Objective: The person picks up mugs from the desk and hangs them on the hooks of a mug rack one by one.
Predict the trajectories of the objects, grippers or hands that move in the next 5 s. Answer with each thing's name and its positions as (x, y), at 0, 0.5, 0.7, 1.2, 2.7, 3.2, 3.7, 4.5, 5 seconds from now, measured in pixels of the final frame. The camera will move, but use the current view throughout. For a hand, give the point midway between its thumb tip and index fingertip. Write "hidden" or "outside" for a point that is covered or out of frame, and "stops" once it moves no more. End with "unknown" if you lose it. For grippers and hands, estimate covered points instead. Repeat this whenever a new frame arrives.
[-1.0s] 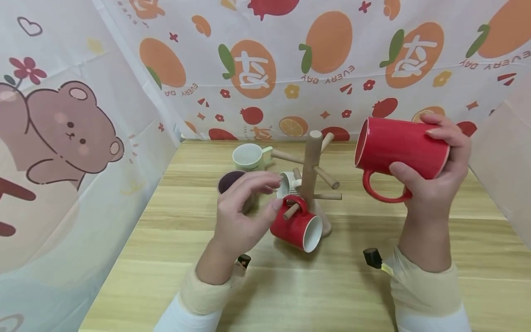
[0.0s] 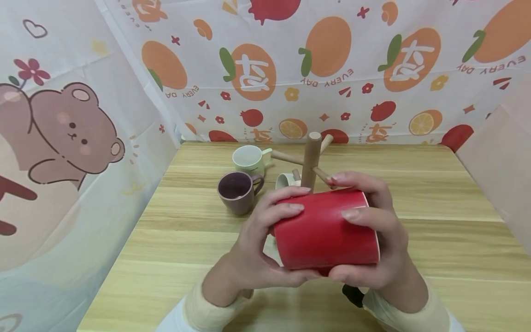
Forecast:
red mug: (327, 231) (338, 235) (344, 241) (336, 245) (375, 206) (376, 207) (355, 207) (340, 206) (337, 207)
red mug: (294, 227) (294, 227) (294, 227) (294, 227) (294, 227) (294, 227) (310, 230) stops
left hand: (297, 243) (311, 256) (297, 250) (301, 254) (279, 201) (291, 184) (291, 190) stops
right hand: (326, 245) (350, 249) (362, 272) (362, 277) (369, 185) (359, 188) (336, 190) (324, 186) (320, 186)

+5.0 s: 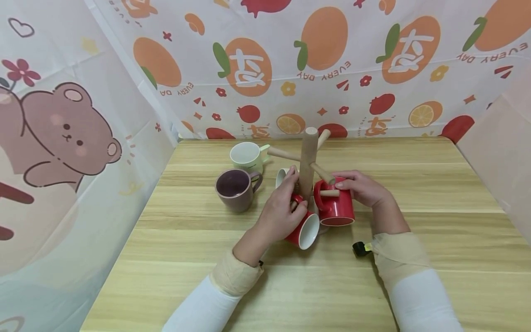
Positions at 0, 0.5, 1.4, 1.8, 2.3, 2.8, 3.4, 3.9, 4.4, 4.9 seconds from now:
red mug: (335, 203) (334, 202) (328, 206) (327, 204) (326, 205) (323, 209) (323, 209) (320, 212) (330, 205) (334, 206)
wooden mug rack: (307, 171) (307, 171) (307, 171) (307, 171) (307, 171) (307, 171) (308, 159) (313, 155) (327, 146) (328, 145)
red mug: (303, 230) (303, 230) (301, 232) (301, 233) (301, 233) (301, 233) (301, 232) (301, 229) (307, 207) (307, 207)
white ribbed mug: (281, 177) (281, 177) (281, 177) (281, 177) (281, 177) (281, 177) (281, 177) (279, 177) (303, 166) (307, 167)
right hand: (318, 182) (316, 182) (307, 189) (305, 188) (311, 175) (313, 152) (277, 155) (282, 152) (300, 137) (300, 137)

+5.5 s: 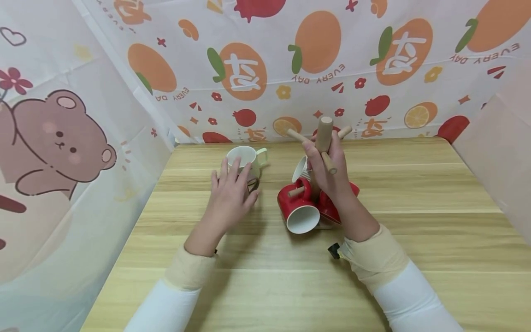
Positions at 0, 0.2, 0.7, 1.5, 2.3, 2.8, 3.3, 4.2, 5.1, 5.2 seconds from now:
purple mug: (251, 185) (251, 185) (251, 185) (242, 204) (243, 202) (242, 180) (251, 167) (307, 204) (327, 201) (329, 201)
left hand: (241, 179) (237, 183) (235, 186) (229, 206) (230, 206) (225, 178) (220, 163) (274, 202) (303, 203) (304, 203)
right hand: (296, 140) (296, 141) (296, 141) (296, 141) (296, 142) (296, 141) (295, 140) (338, 151) (327, 171) (327, 169)

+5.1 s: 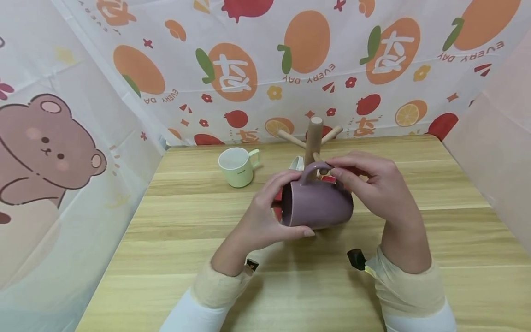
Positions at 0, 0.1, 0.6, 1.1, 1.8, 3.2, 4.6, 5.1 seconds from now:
purple mug: (318, 202) (320, 202) (320, 194) (319, 192) (316, 190) (315, 192) (311, 193) (311, 194)
left hand: (294, 205) (296, 204) (294, 198) (291, 192) (284, 186) (282, 187) (283, 163) (289, 157)
right hand: (318, 172) (318, 170) (317, 160) (314, 156) (313, 154) (315, 143) (296, 135) (296, 136)

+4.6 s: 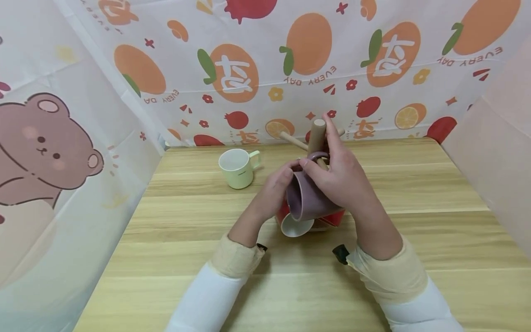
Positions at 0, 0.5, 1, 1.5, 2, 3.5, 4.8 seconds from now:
purple mug: (314, 195) (313, 196) (315, 197) (315, 196) (318, 198) (324, 200) (323, 203)
wooden mug rack: (315, 145) (316, 145) (314, 147) (304, 153) (299, 161) (301, 167) (300, 172)
red mug: (293, 221) (293, 221) (293, 226) (293, 229) (295, 233) (299, 236) (301, 234)
white ribbed mug: hidden hidden hidden (278, 170) (267, 182) (262, 191) (278, 197)
left hand: (285, 164) (291, 158) (289, 161) (286, 165) (286, 174) (288, 184) (280, 180)
right hand: (299, 136) (299, 137) (297, 139) (290, 141) (288, 146) (296, 159) (299, 160)

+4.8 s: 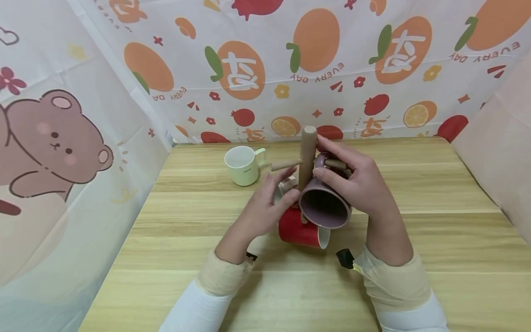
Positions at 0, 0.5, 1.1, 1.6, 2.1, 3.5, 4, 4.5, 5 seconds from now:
pale green mug: (242, 165) (242, 165) (242, 165) (260, 172) (260, 174) (223, 171) (236, 200) (250, 201) (256, 199)
left hand: (285, 177) (245, 156) (241, 154) (243, 159) (241, 159) (183, 151) (209, 177) (237, 179) (243, 178)
right hand: (304, 157) (305, 158) (304, 157) (305, 158) (305, 158) (305, 157) (308, 157) (310, 166) (285, 188)

